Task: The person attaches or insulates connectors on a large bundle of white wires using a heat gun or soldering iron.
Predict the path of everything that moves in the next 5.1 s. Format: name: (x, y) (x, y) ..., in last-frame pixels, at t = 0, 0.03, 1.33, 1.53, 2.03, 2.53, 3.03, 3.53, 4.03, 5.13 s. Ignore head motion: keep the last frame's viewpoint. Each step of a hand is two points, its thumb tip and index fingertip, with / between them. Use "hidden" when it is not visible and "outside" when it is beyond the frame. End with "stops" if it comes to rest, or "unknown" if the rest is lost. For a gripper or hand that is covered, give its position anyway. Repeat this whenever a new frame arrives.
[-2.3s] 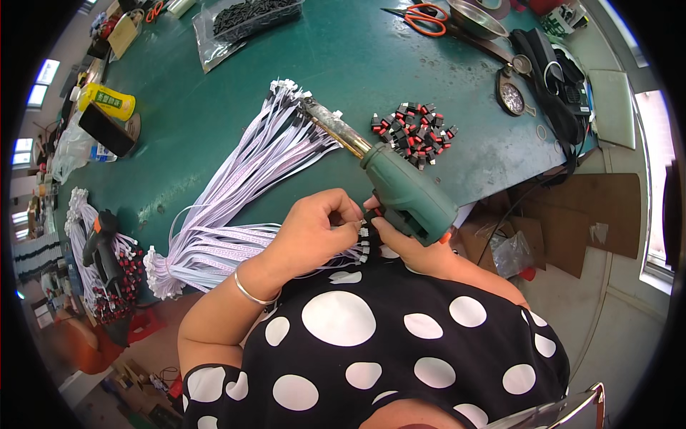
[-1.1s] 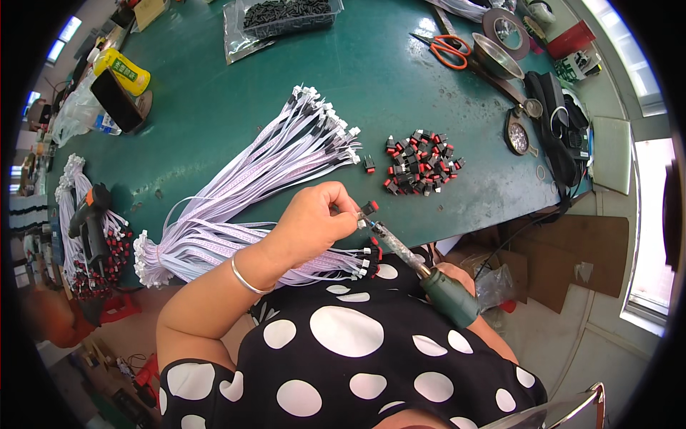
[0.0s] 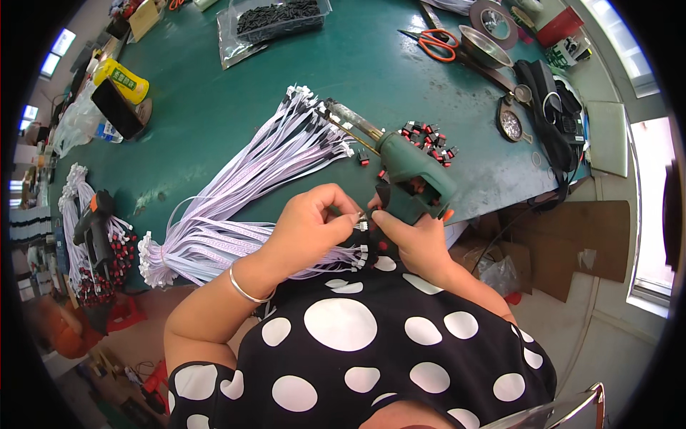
green soldering gun: (413, 174) (414, 173) (414, 181) (419, 179) (425, 204) (413, 229) (415, 212) (468, 289) (409, 186) (408, 180)
red and black push switch: hidden hidden (366, 217) (369, 213) (377, 217) (372, 225) (374, 216) (372, 205) (373, 217) (374, 216)
white ribbon cable with connector: (360, 225) (361, 223) (346, 218) (353, 223) (362, 226) (363, 239) (365, 234) (363, 222) (348, 235) (349, 232)
left hand: (351, 223)/(347, 221) (350, 221)/(347, 220) (352, 226)/(350, 187) (352, 223)/(356, 189) (351, 230)/(350, 225) (357, 236)/(350, 234) (359, 229)/(356, 227) (354, 220)/(351, 219) (358, 237)/(355, 231) (361, 233)/(358, 226)
right hand: (377, 216)/(377, 200) (378, 214)/(377, 201) (373, 222)/(375, 203) (384, 213)/(385, 206) (381, 225)/(382, 204) (378, 231)/(372, 213) (379, 227)/(381, 201) (439, 278)/(436, 257) (372, 222)/(377, 197) (376, 226)/(377, 191)

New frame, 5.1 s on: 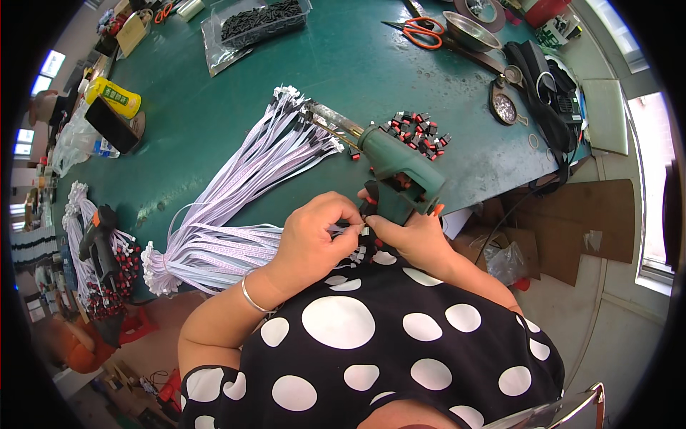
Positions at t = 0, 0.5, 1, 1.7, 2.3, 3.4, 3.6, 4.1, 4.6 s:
green soldering gun: (400, 172) (404, 172) (405, 178) (403, 191) (402, 194) (462, 281) (462, 280) (461, 281) (410, 192)
red and black push switch: (368, 211) (367, 211) (368, 208) (372, 208) (370, 210) (372, 199) (372, 200) (373, 199) (371, 220)
white ribbon cable with connector: (343, 228) (358, 229) (360, 226) (362, 226) (361, 226) (363, 216) (364, 217) (365, 217) (360, 240)
right hand: (370, 221)/(369, 185) (371, 214)/(369, 196) (372, 214)/(370, 192) (377, 217)/(374, 188) (372, 223)/(380, 182) (437, 280)/(441, 261) (434, 279)/(440, 261) (432, 284)/(434, 272) (380, 230)/(379, 203)

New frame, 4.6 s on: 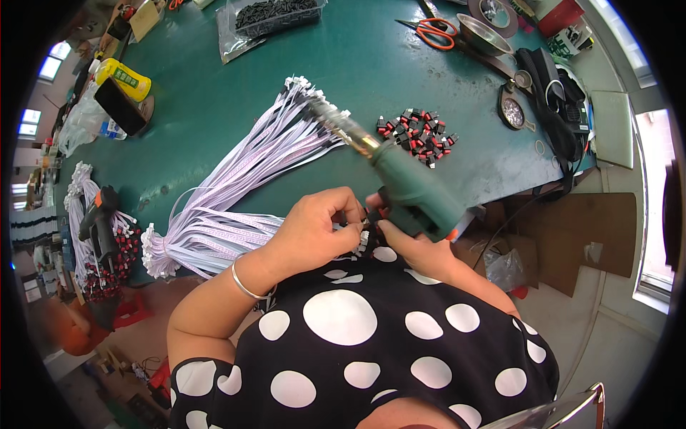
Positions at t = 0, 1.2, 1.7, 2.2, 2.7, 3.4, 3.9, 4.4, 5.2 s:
green soldering gun: (414, 189) (421, 188) (421, 188) (479, 179) (499, 178) (480, 168) (469, 161) (453, 153) (420, 152)
red and black push switch: (360, 147) (360, 147) (360, 147) (360, 147) (385, 168) (421, 201) (412, 205) (396, 202) (366, 207)
white ribbon cable with connector: (361, 234) (350, 212) (352, 215) (349, 217) (345, 220) (345, 220) (345, 220) (345, 220) hidden
white ribbon cable with connector: hidden hidden hidden hidden hidden hidden (345, 166) (343, 187) (332, 205)
left hand: (356, 230)/(350, 225) (362, 216)/(365, 193) (360, 223)/(368, 191) (369, 252)/(384, 232) (356, 155)/(362, 148) (319, 168)/(313, 158) (338, 181)/(333, 164) (334, 201)/(333, 196) (332, 218)/(335, 211)
right hand: (382, 225)/(383, 199) (383, 221)/(386, 202) (384, 222)/(387, 201) (433, 202)/(431, 181) (453, 198)/(452, 187) (430, 199)/(431, 184) (420, 203)/(425, 182) (406, 206)/(405, 184) (370, 210)/(373, 186)

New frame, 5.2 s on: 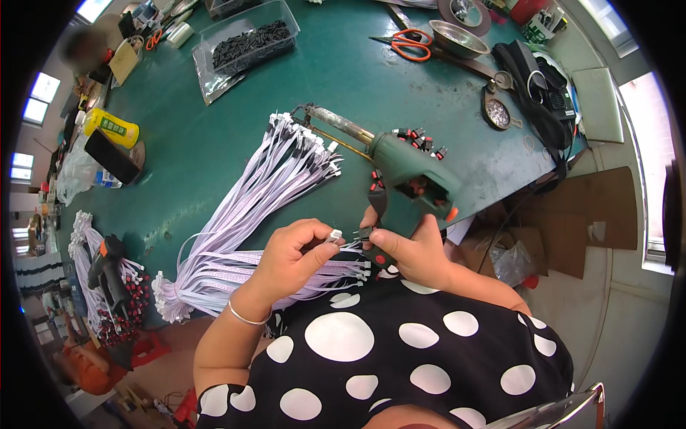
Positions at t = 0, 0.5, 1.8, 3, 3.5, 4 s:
green soldering gun: (412, 174) (397, 177) (462, 282) (399, 191) (400, 191) (412, 194)
red and black push switch: (366, 234) (360, 233) (355, 202) (359, 229) (363, 230) (371, 234)
white ribbon cable with connector: (332, 236) (330, 230) (329, 208) (332, 235) (324, 226) (337, 232)
left hand: (334, 249)/(336, 241) (336, 247)/(335, 241) (339, 215)/(335, 214) (343, 240)/(338, 238) (335, 248)/(332, 230) (350, 247)/(337, 209)
right hand: (369, 237)/(369, 213) (366, 221)/(366, 223) (435, 280)/(434, 261) (367, 236)/(362, 212) (365, 234)/(367, 221) (378, 232)/(378, 211)

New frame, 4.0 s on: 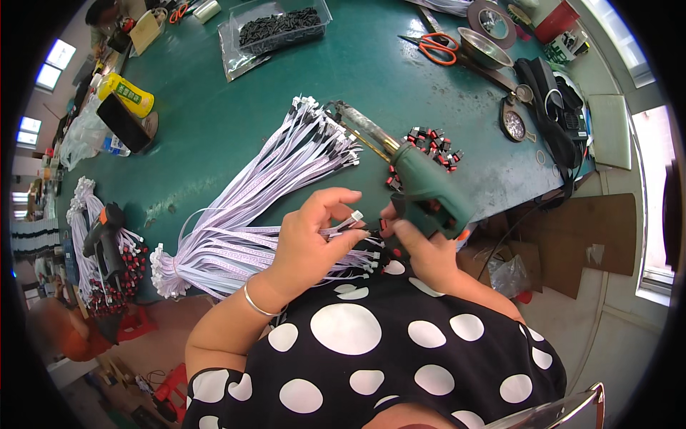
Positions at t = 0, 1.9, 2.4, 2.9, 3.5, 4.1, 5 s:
green soldering gun: (428, 190) (467, 287) (455, 282) (467, 280) (416, 192) (424, 184) (434, 199)
red and black push switch: (384, 225) (368, 202) (368, 196) (366, 197) (374, 228) (383, 222) (391, 225)
white ribbon cable with connector: (349, 220) (351, 204) (351, 200) (351, 201) (356, 227) (363, 216) (376, 220)
left hand: (361, 237)/(352, 197) (355, 215)/(349, 214) (352, 213)/(347, 212) (352, 213)/(346, 212) (359, 233)/(351, 233) (341, 228)/(349, 223) (372, 233)/(368, 228)
right hand: (390, 225)/(392, 204) (440, 278)/(440, 257) (429, 280)/(430, 263) (437, 287)/(440, 251) (386, 231)/(385, 201) (388, 227)/(387, 212) (396, 230)/(393, 208)

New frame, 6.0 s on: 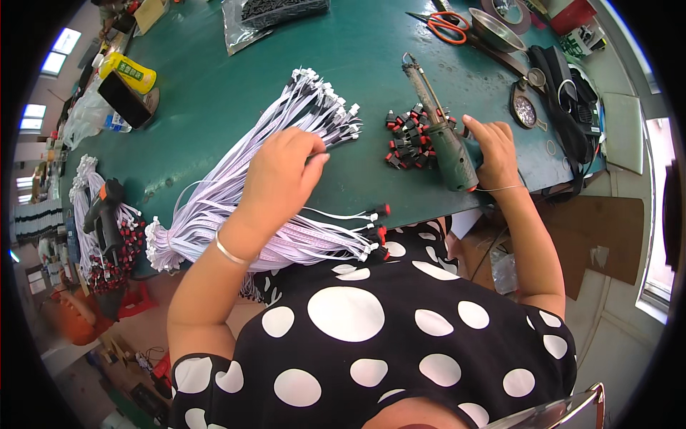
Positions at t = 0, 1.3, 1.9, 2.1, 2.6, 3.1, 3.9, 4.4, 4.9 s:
green soldering gun: (452, 156) (443, 190) (419, 162) (414, 160) (409, 161) (474, 275) (459, 268) (421, 175) (404, 162)
red and black push switch: hidden (387, 214) (370, 199) (367, 200) (364, 199) (364, 178) (363, 178) (365, 197) (367, 193)
white ribbon cable with connector: hidden (343, 204) (346, 202) (344, 202) (350, 204) (345, 184) (347, 181) (344, 201) (340, 188)
left hand: (321, 161)/(316, 152) (335, 213)/(336, 202) (344, 216)/(346, 208) (342, 215)/(343, 207) (351, 210)/(340, 209) (349, 194)/(343, 189) (349, 192)/(344, 190) (347, 209)/(338, 206) (344, 208)/(335, 193)
right hand: (470, 146)/(464, 115) (393, 230)/(396, 163) (377, 209)/(384, 157) (373, 207)/(379, 158) (371, 205)/(377, 161) (444, 279)/(450, 240) (433, 269)/(436, 244) (384, 215)/(405, 164) (367, 202)/(382, 166)

